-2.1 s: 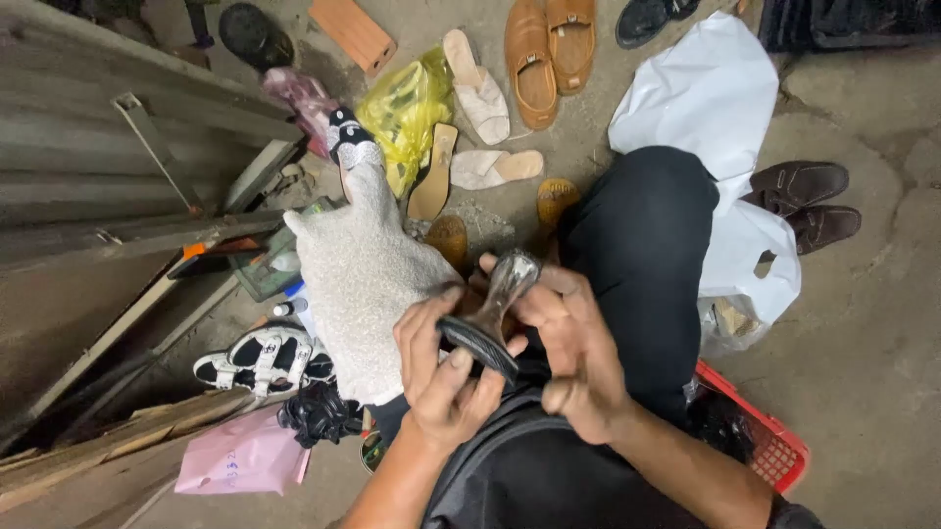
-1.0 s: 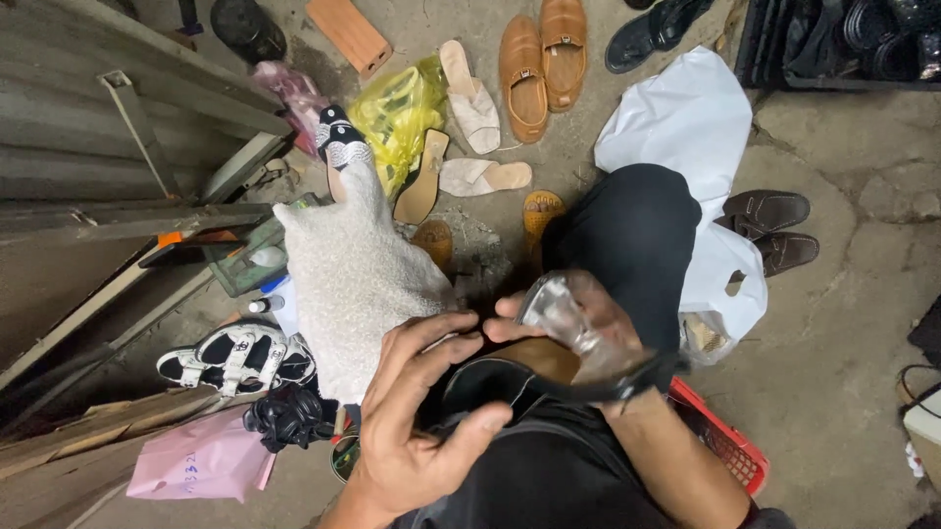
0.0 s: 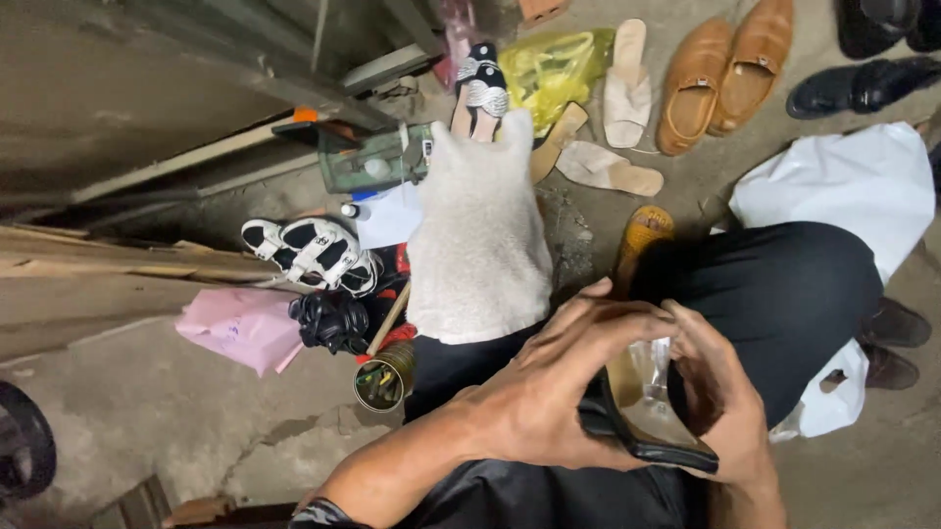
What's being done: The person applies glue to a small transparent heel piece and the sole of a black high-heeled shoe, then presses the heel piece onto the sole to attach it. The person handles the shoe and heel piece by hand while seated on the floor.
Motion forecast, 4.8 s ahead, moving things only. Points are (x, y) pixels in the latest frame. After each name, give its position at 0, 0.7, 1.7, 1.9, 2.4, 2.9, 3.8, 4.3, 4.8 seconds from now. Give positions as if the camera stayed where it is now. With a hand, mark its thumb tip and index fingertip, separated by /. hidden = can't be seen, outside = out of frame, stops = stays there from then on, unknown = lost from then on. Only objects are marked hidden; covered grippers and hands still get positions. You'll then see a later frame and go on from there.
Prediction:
black mule with clear high heel: (644, 404) (606, 318) (608, 278) (610, 276) (605, 268) (613, 273) (613, 265) (628, 270) (638, 280)
small dark bottle with white cap: (351, 210) (351, 210) (325, 183) (338, 177) (335, 159) (369, 142) stops
left hand: (655, 451)/(667, 325) (336, 195)/(348, 195) (343, 186)/(329, 181) (355, 180)/(341, 170) (348, 156)/(334, 147) (380, 137)/(367, 137) (324, 150)/(329, 162) (366, 211)/(373, 216) (372, 207)/(379, 214)
right hand: (650, 404)/(682, 311) (602, 367)/(659, 262) (578, 325)/(658, 226) (586, 319)/(661, 224) (586, 303)/(653, 217) (599, 309)/(669, 223) (598, 299)/(668, 211) (671, 261)/(743, 173) (693, 256)/(771, 173)

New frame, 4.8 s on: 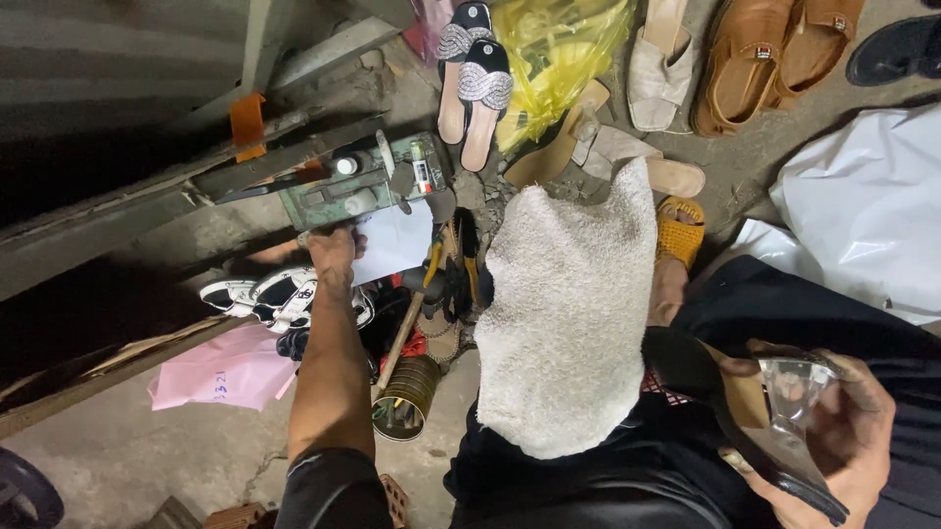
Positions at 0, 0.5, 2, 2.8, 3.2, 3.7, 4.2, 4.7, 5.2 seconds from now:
black mule with clear high heel: (740, 411) (737, 413) (755, 468) (761, 474) (755, 466) (755, 462) outside outside outside
left hand: (350, 228)/(360, 233) (355, 224)/(338, 229) (375, 271)/(371, 273) (380, 277)/(385, 251) (401, 291)/(388, 263) (398, 285)/(394, 282) outside/(659, 527) outside outside/(877, 434)
right hand: (820, 400)/(931, 296) (742, 446)/(844, 348) (739, 506)/(844, 420) (748, 517)/(860, 432) (738, 513)/(848, 425) (742, 528)/(845, 419) outside/(911, 493) outside outside

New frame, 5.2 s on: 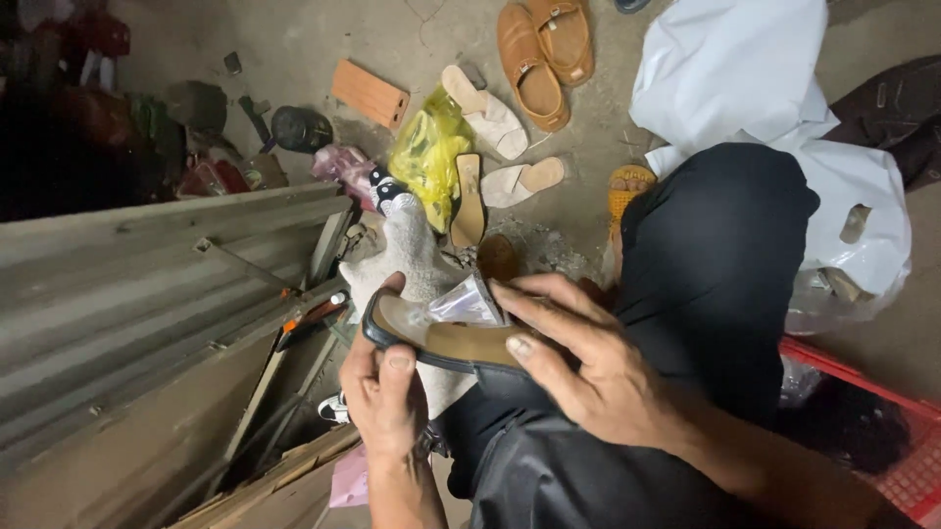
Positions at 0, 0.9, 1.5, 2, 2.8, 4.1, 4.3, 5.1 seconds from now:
black mule with clear high heel: (463, 338) (511, 394) (497, 372) (498, 404) (512, 378) (500, 410) (481, 387) (541, 358)
left hand: (402, 355)/(399, 289) (444, 334)/(467, 351) (493, 479)/(447, 307) (508, 485)/(452, 331) (515, 439)/(466, 340) (479, 439)/(459, 349) (480, 424)/(416, 325) (555, 394)/(561, 361)
right hand: (518, 340)/(492, 287) (513, 399)/(505, 259) (517, 451)/(507, 305) (514, 487)/(506, 341) (507, 464)/(533, 316) (558, 511)/(481, 333) (535, 383)/(494, 294) (581, 400)/(576, 316)

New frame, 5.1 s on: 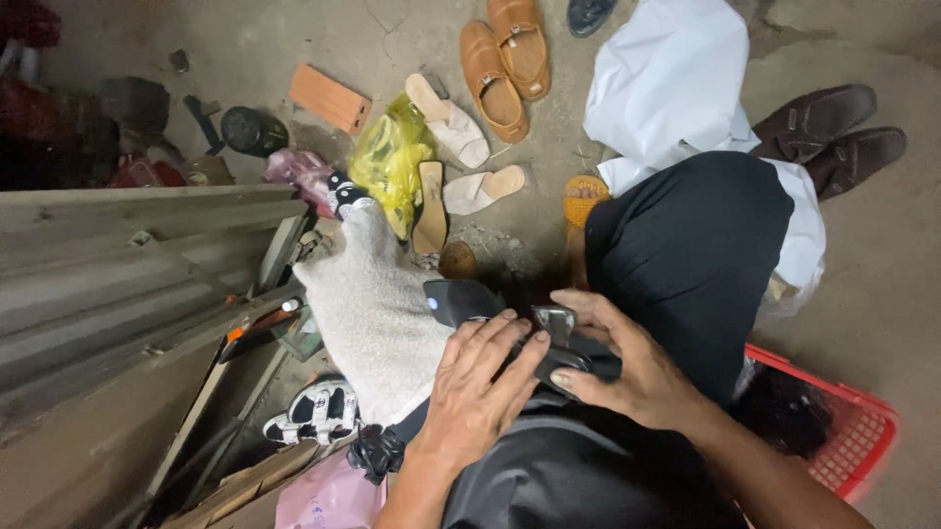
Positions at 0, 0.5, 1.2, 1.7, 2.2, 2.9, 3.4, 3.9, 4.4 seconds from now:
black mule with clear high heel: (522, 335) (662, 88) (563, 12) (568, 37) stops
black mule with clear high heel: (429, 210) (429, 210) (429, 210) (429, 210) (429, 210) (446, 175) (624, 182) (414, 316) (358, 333)
left hand: (538, 369)/(543, 335) (365, 384)/(336, 368) unknown
right hand: (561, 376)/(553, 296) (768, 161)/(725, 118) (580, 10)/(600, 30) (601, 46)/(616, 55) (453, 179)/(458, 177) (462, 168)/(460, 170) (663, 156)/(652, 152) (414, 298)/(428, 295) (343, 343)/(336, 310)

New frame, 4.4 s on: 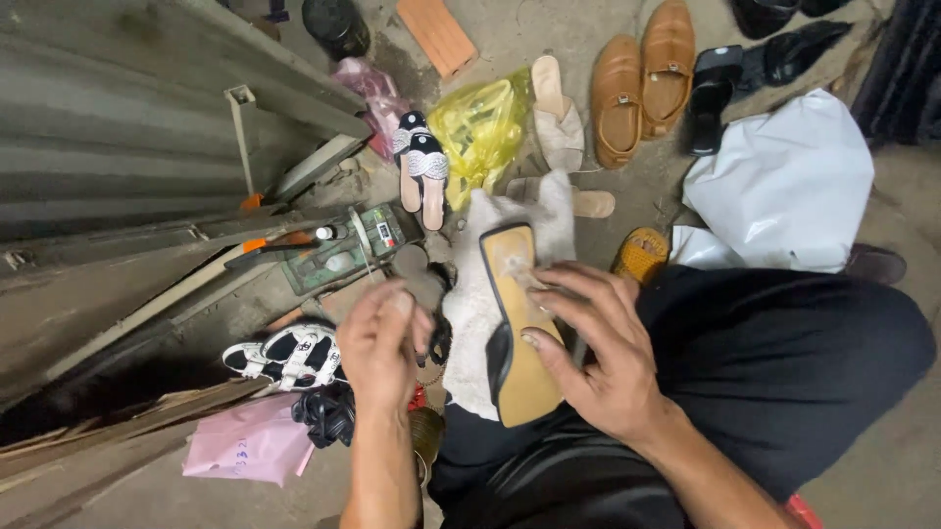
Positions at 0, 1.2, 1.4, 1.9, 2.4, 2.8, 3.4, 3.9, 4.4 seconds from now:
white plastic glue bottle: (338, 263) (338, 263) (338, 263) (338, 263) (338, 263) (338, 263) (338, 263) (337, 264) (310, 321)
small dark heel tip: hidden (565, 292) (570, 294) (596, 296) hidden hidden hidden hidden hidden
left hand: (403, 297)/(412, 281) (489, 319)/(476, 291) (441, 321)/(442, 316) (426, 325)/(427, 311) (483, 355)/(480, 330) (448, 370)/(422, 333) (354, 275)/(321, 273) (344, 265)/(335, 272) (316, 315)/(297, 323)
right hand: (530, 336)/(535, 295) (576, 295)/(581, 270) (574, 299)/(578, 289) (603, 304)/(591, 284) (597, 341)/(598, 323) (567, 300)/(511, 295) (597, 337)/(609, 300) (567, 292)/(587, 261) (566, 298)/(584, 264)

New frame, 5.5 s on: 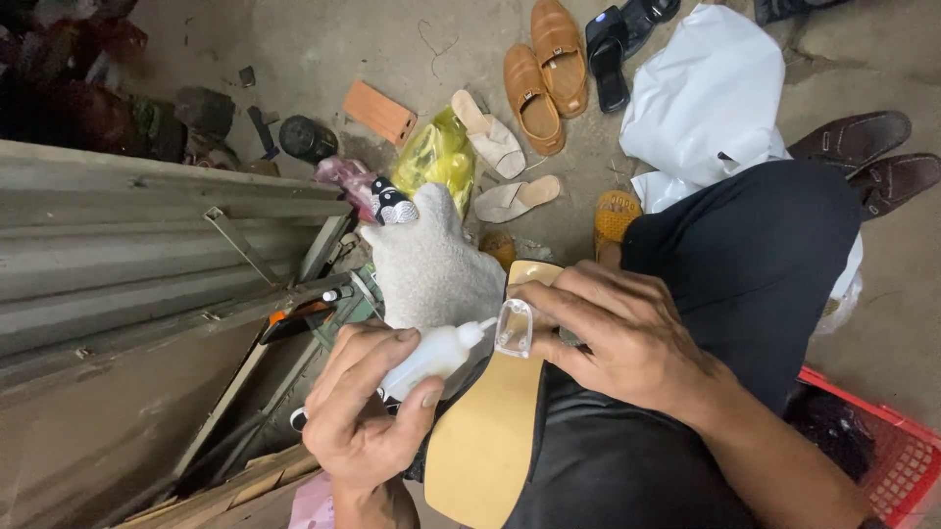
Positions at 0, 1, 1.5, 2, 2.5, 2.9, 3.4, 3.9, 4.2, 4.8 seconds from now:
black mule with clear high heel: (497, 394) (506, 389) (506, 385) (512, 388) (514, 395) (510, 391) (512, 390) (513, 386) stops
white plastic glue bottle: (435, 356) (552, 312) (545, 288) (512, 295) (483, 275) (484, 270) (494, 268) (491, 263) (482, 254) (446, 269)
left hand: (436, 383)/(413, 341) (475, 372)/(451, 329) (469, 358)/(448, 318) (455, 363)/(434, 323) (483, 354)/(464, 316) (485, 354)/(465, 317) (472, 347)/(455, 310) (474, 342)/(457, 307) (473, 337)/(455, 306) (462, 347)/(449, 317)
right hand: (521, 325)/(521, 290) (530, 326)/(537, 292) (536, 323)/(541, 290) (540, 319)/(543, 290) (540, 321)/(544, 292) (536, 320)/(543, 290) (538, 319)/(547, 288) (545, 313)/(547, 287) (550, 308)/(553, 282) (545, 306)/(553, 273)

